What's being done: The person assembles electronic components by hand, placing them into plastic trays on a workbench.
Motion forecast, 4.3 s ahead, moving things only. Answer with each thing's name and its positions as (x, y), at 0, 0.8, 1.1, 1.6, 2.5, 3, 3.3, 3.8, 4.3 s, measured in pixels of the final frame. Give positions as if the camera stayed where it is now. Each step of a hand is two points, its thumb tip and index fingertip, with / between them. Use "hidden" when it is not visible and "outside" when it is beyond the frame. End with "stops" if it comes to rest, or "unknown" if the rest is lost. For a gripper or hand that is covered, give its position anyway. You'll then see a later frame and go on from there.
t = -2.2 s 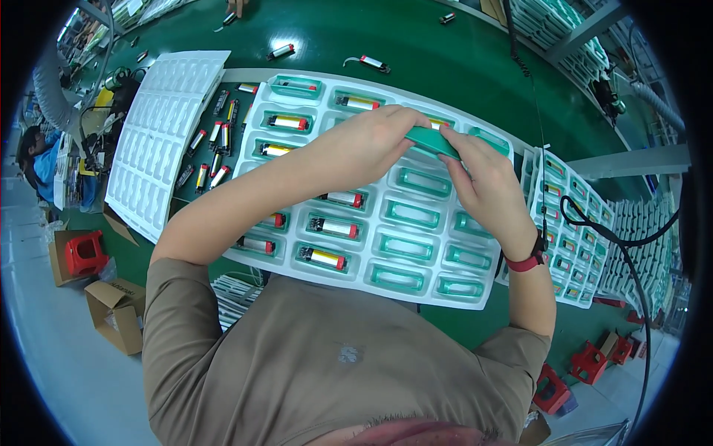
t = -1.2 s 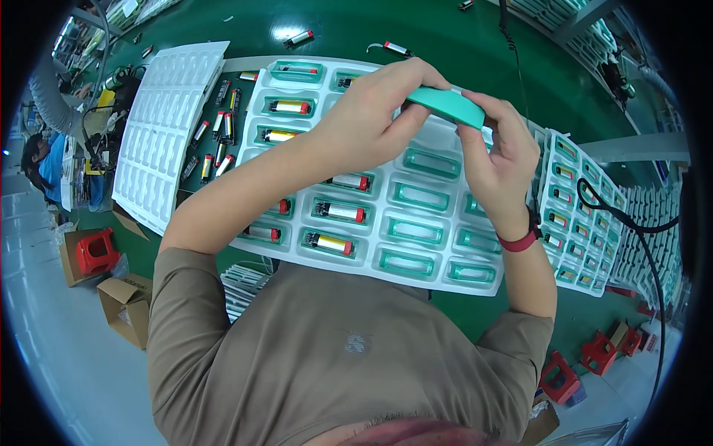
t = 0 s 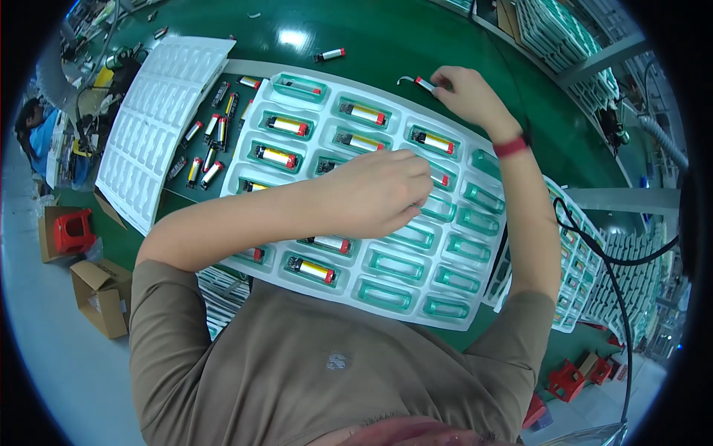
green plastic shell: (437, 207) (396, 143) (411, 149) (412, 147) (426, 161) (427, 169) (447, 160) (427, 215) (413, 203)
green plastic shell: (410, 234) (410, 234) (410, 234) (410, 234) (410, 234) (410, 234) (410, 234) (410, 234) (419, 220)
battery module with red cap: (427, 85) (480, 133) (413, 154) (410, 149) hidden hidden hidden hidden hidden
battery module with red cap: (330, 55) (330, 55) (330, 55) (330, 55) (330, 55) (330, 55) (330, 55) (330, 55) (415, 84)
left hand: (409, 205)/(414, 199) (384, 113)/(410, 129) (389, 99)/(423, 128) (391, 97)/(425, 127) (396, 167)/(422, 144) (400, 169)/(427, 154) (418, 160)/(448, 141) (409, 225)/(418, 202) (399, 233)/(407, 219)
right hand: (435, 93)/(433, 84) (497, 135)/(496, 122) (444, 152)/(444, 143) (441, 150)/(441, 140) (441, 180)/(437, 145) (442, 186)/(443, 153) (455, 171)/(465, 140) (441, 229)/(443, 202) (435, 100)/(426, 91)

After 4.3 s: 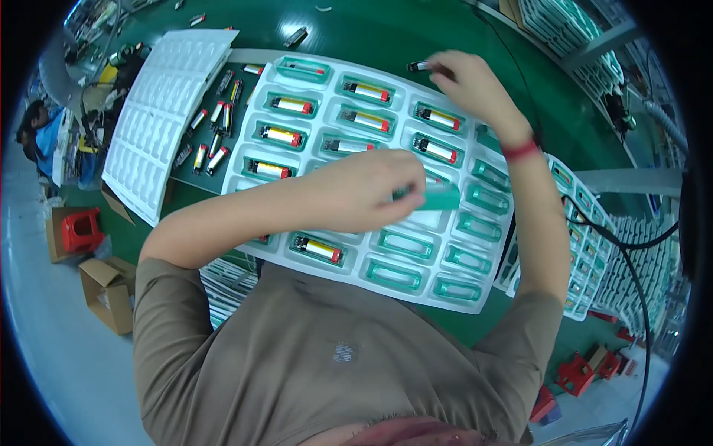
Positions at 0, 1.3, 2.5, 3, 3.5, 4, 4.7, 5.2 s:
green plastic shell: (429, 197) (424, 123) (427, 203) (419, 206) stops
green plastic shell: (403, 243) (403, 243) (403, 243) (379, 166) (354, 104) (406, 121) (411, 118) (415, 110)
battery module with red cap: (421, 66) (422, 128) hidden (419, 206) stops
battery module with red cap: (295, 38) (295, 38) (295, 38) (360, 51) (404, 40) (401, 129) (397, 117) (406, 113)
left hand: (409, 210)/(417, 196) (415, 131)/(431, 115) (389, 249)/(400, 240) (370, 147)/(397, 147) (334, 83)/(369, 87) (387, 95)/(421, 106) (379, 74)/(418, 98) (408, 118)/(430, 106)
right hand: (441, 82)/(433, 74) (451, 140)/(455, 124) (437, 216)/(436, 202) (376, 49)/(357, 43) (439, 46)/(428, 42) (431, 151)/(421, 126) (439, 115)/(447, 109) (435, 131)/(445, 111)

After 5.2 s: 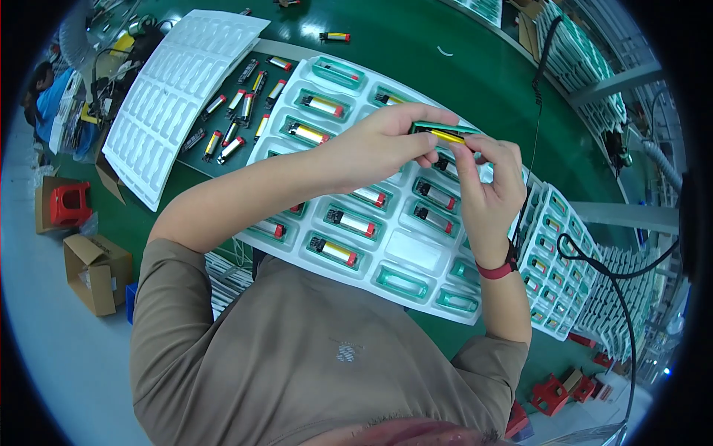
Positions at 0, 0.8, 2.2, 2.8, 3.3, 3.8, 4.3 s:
green plastic shell: (443, 130) (462, 187) (419, 249) stops
green plastic shell: (402, 282) (402, 282) (365, 126) (417, 137) (426, 150) (438, 190) (434, 199)
battery module with red cap: (444, 135) hidden (419, 249) stops
battery module with red cap: (334, 37) (334, 37) (409, 40) (420, 139) hidden hidden hidden
left hand: (438, 137)/(456, 128) (433, 174)/(471, 168) (339, 111)/(373, 105) (410, 141)/(429, 131) (408, 170)/(436, 148) (397, 186)/(446, 172) (410, 197)/(440, 178)
right hand: (458, 152)/(471, 136) (469, 199)/(482, 184) (429, 52)/(425, 40) (440, 150)/(451, 136) (448, 174)/(451, 141) (454, 203)/(460, 175) (445, 218)/(451, 195)

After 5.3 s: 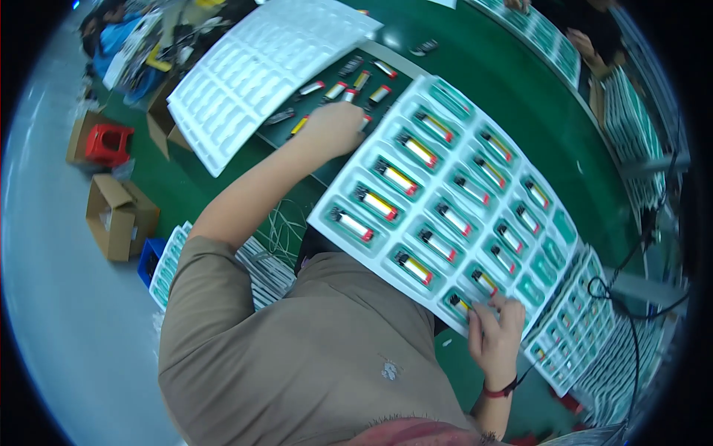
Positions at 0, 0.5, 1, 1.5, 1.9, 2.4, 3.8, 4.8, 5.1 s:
green plastic shell: (565, 227) (565, 227) (570, 223) (569, 219) (570, 208) (575, 229) hidden hidden hidden
green plastic shell: (554, 253) (554, 253) (554, 253) (554, 253) (554, 253) (554, 253) (496, 176) (551, 191) (558, 182)
battery module with red cap: (364, 120) (562, 250) (596, 255) (572, 221) (571, 212) hidden hidden hidden hidden
battery module with red cap: (424, 48) (424, 48) (424, 48) (424, 48) (424, 48) (424, 48) (471, 88) (556, 194) (566, 190)
left hand: (356, 134)/(341, 131) (540, 236)/(549, 229) (561, 215)/(561, 210) (571, 190)/(575, 211) (564, 212)/(570, 208) (567, 216)/(580, 214) (476, 144)/(498, 164) (542, 142)/(555, 173) (551, 187)/(558, 175)
right hand: (477, 317)/(480, 306) (555, 261)/(567, 241) (601, 268)/(606, 257) (580, 232)/(588, 223) (576, 228)/(591, 219) (572, 243)/(585, 229) (481, 87)/(468, 82) (562, 192)/(572, 194) (552, 197)/(564, 199)

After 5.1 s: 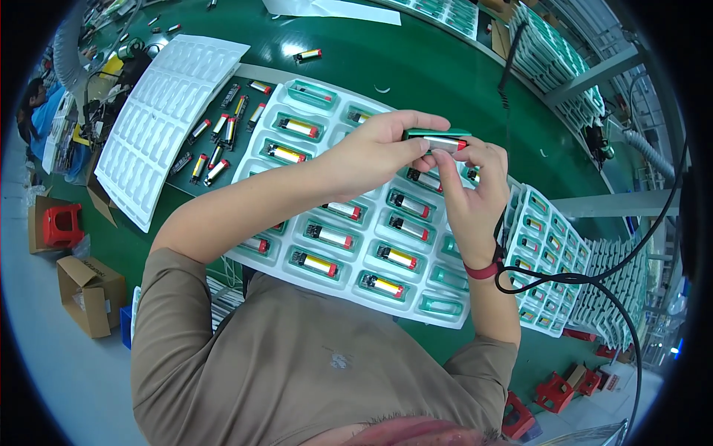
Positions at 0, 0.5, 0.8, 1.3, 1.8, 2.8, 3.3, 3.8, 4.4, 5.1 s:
green plastic shell: (437, 137) (445, 152) (450, 156) (445, 176) (478, 217) hidden hidden hidden hidden hidden
green plastic shell: (463, 223) (463, 223) (463, 223) (463, 223) (463, 223) (356, 129) (394, 134) (419, 140) (426, 148) (444, 173)
battery module with red cap: (441, 143) (448, 161) (458, 176) (472, 200) (485, 224) hidden hidden hidden hidden hidden
battery module with red cap: (308, 54) (308, 54) (308, 54) (308, 54) (308, 54) (358, 72) (398, 132) (414, 146) hidden hidden
left hand: (432, 145)/(445, 130) (431, 151)/(445, 133) (432, 159)/(449, 145) (413, 164)/(449, 155) (464, 220)/(464, 201) (329, 108)/(364, 114) (365, 109)/(393, 123) (411, 140)/(426, 133) (405, 162)/(425, 145) (402, 161)/(440, 153)
right hand: (443, 155)/(458, 153) (461, 175)/(471, 139) (458, 175)/(464, 147) (459, 192)/(462, 154) (491, 220)/(495, 197) (372, 74)/(363, 68) (433, 143)/(437, 119) (437, 149)/(447, 140) (441, 165)/(442, 137) (450, 188)/(454, 164)

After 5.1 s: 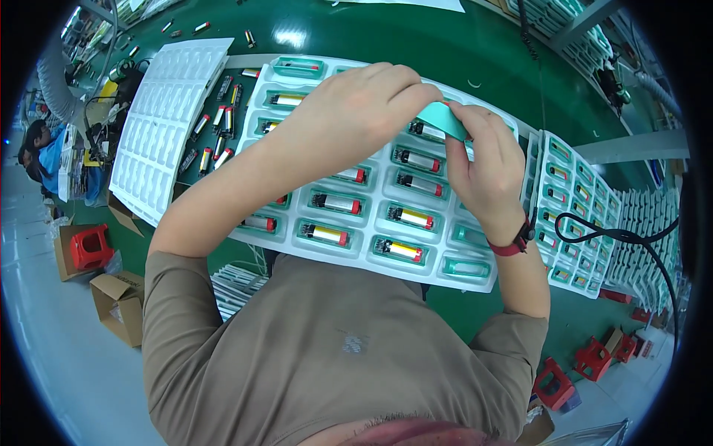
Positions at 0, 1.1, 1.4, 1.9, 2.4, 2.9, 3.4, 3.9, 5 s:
green plastic shell: (443, 118) (424, 138) (423, 121) (442, 181) (456, 225) (476, 180) (446, 214) (437, 222) hidden
battery module with red cap: hidden (437, 146) (436, 126) hidden hidden hidden (510, 246) (467, 231) hidden
left hand: (395, 112)/(433, 96) (418, 153)/(426, 130) (426, 128)/(427, 117) (421, 170)/(464, 140) (437, 208)/(467, 216) (436, 215)/(492, 152) (450, 144)/(495, 158) (458, 156)/(497, 174) (469, 203)/(478, 194)
right hand: (455, 135)/(451, 107) (436, 150)/(432, 117) (429, 153)/(439, 101) (443, 194)/(457, 172) (445, 221)/(464, 213) (476, 202)/(491, 194) (455, 244)/(487, 284) (448, 234)/(448, 258) (481, 101)/(478, 93)

